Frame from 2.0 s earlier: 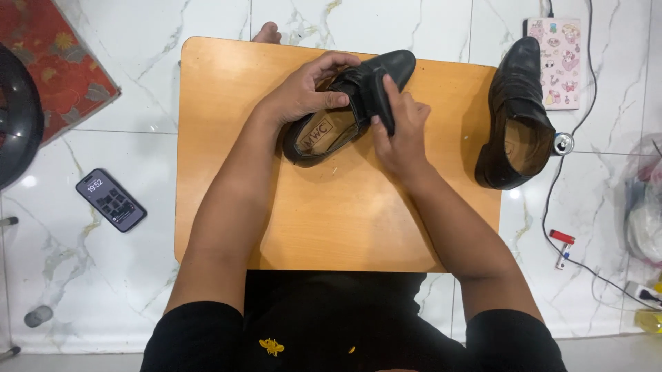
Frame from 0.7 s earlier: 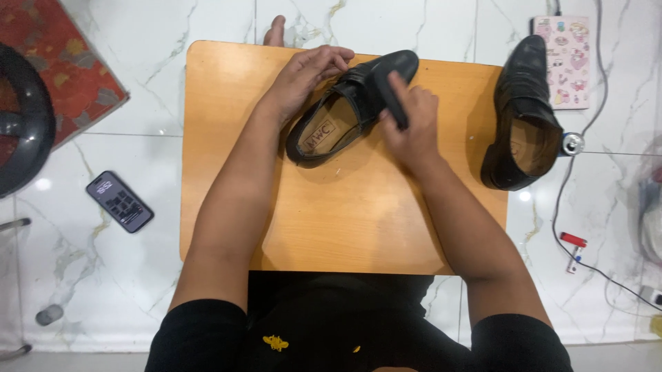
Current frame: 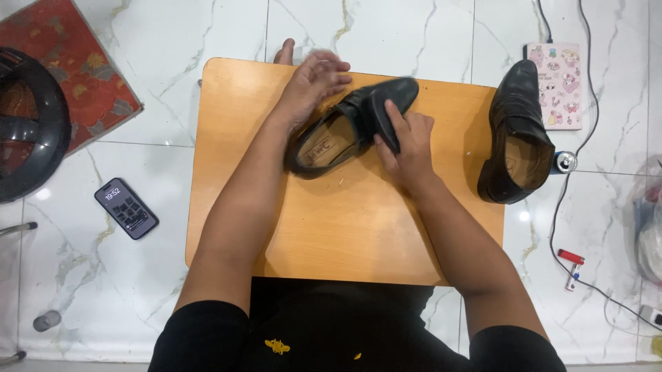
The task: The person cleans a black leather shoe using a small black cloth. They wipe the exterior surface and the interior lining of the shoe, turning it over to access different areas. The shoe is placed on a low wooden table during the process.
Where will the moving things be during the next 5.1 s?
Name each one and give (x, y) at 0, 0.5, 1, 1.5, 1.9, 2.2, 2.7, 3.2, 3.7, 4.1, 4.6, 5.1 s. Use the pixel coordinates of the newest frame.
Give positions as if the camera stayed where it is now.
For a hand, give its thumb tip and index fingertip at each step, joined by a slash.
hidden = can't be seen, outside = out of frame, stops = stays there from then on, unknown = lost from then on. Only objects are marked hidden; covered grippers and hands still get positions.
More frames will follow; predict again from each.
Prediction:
black leather loafer: (349, 125) (350, 129) (349, 127) (348, 112) (350, 112) (347, 112) (348, 112) (347, 114) (345, 131) stops
black oval shoe brush: (384, 122) (387, 114) (423, 85) (389, 104) (393, 95) (387, 104) (396, 97) (387, 107) (391, 100) (414, 78) (351, 57) (424, 61)
left hand: (342, 75)/(337, 59) (337, 79)/(345, 63) (346, 131)/(369, 93) (338, 104)/(335, 96) (333, 102)/(337, 92) (335, 102)/(336, 94) (340, 99)/(339, 93) (336, 104)/(339, 94) (341, 116)/(348, 108) stops
right hand: (377, 134)/(386, 103) (386, 125)/(391, 93) (415, 96)/(433, 68) (386, 111)/(390, 85) (389, 108)/(399, 76) (382, 123)/(393, 84) (390, 108)/(402, 76) (383, 119)/(390, 86) (385, 111)/(395, 79) (409, 91)/(425, 61) (352, 69)/(340, 47) (429, 65)/(418, 49)

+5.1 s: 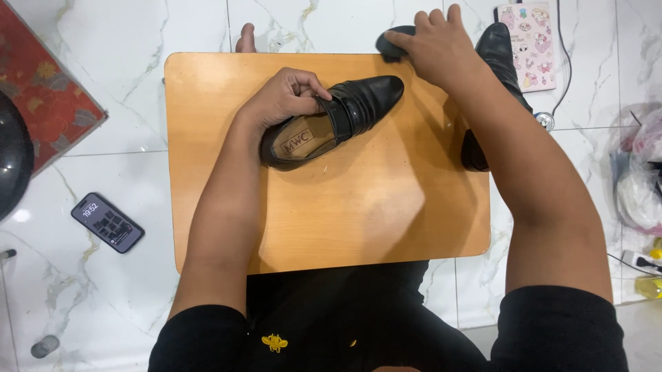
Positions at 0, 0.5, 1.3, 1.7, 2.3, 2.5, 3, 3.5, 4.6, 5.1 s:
black leather loafer: (330, 121) (332, 103) stops
black oval shoe brush: (399, 42) (388, 73) (388, 66) (383, 65) (362, 91) (383, 67) (364, 95) (368, 75) (366, 83) (375, 70)
left hand: (319, 108)/(328, 101) (318, 94)/(320, 89) (315, 88)/(331, 71) stops
right hand: (405, 47)/(392, 30) (389, 91)/(395, 58) (386, 90)/(395, 54) (378, 87)/(389, 51) (359, 115)/(365, 84) (379, 89)/(389, 55) (359, 114)/(373, 85) (363, 100)/(372, 64) (362, 108)/(370, 75) (371, 92)/(381, 57)

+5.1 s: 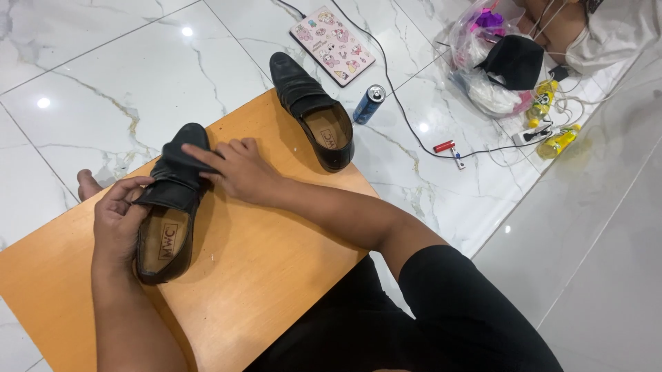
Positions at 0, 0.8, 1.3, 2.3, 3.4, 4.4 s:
black oval shoe brush: (191, 158) (192, 155) (193, 157) (192, 167) (191, 173) (202, 142)
right hand: (204, 174)/(187, 147) (203, 172)/(189, 142) (204, 176)/(189, 148) (205, 185)/(185, 160) (207, 190)/(186, 165) (216, 161)/(200, 132)

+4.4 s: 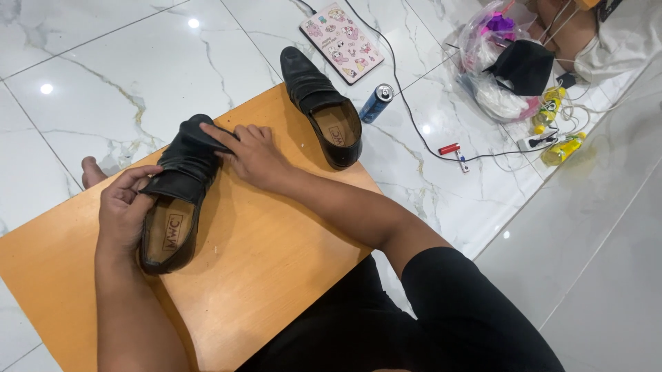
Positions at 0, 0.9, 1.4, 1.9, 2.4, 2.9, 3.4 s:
black oval shoe brush: (208, 135) (194, 156) (202, 150) (213, 129) (222, 116) (212, 139) (187, 209)
left hand: (155, 192)/(159, 171) (153, 193)/(155, 170) (148, 190)/(159, 173) (143, 192)/(153, 175) (146, 190)/(156, 173) (142, 197)/(154, 171) (159, 184)/(159, 162)
right hand: (221, 155)/(206, 125) (207, 174)/(189, 151) (214, 168)/(199, 140) (222, 146)/(216, 115) (229, 136)/(225, 103) (221, 157)/(213, 126) (199, 216)/(181, 206)

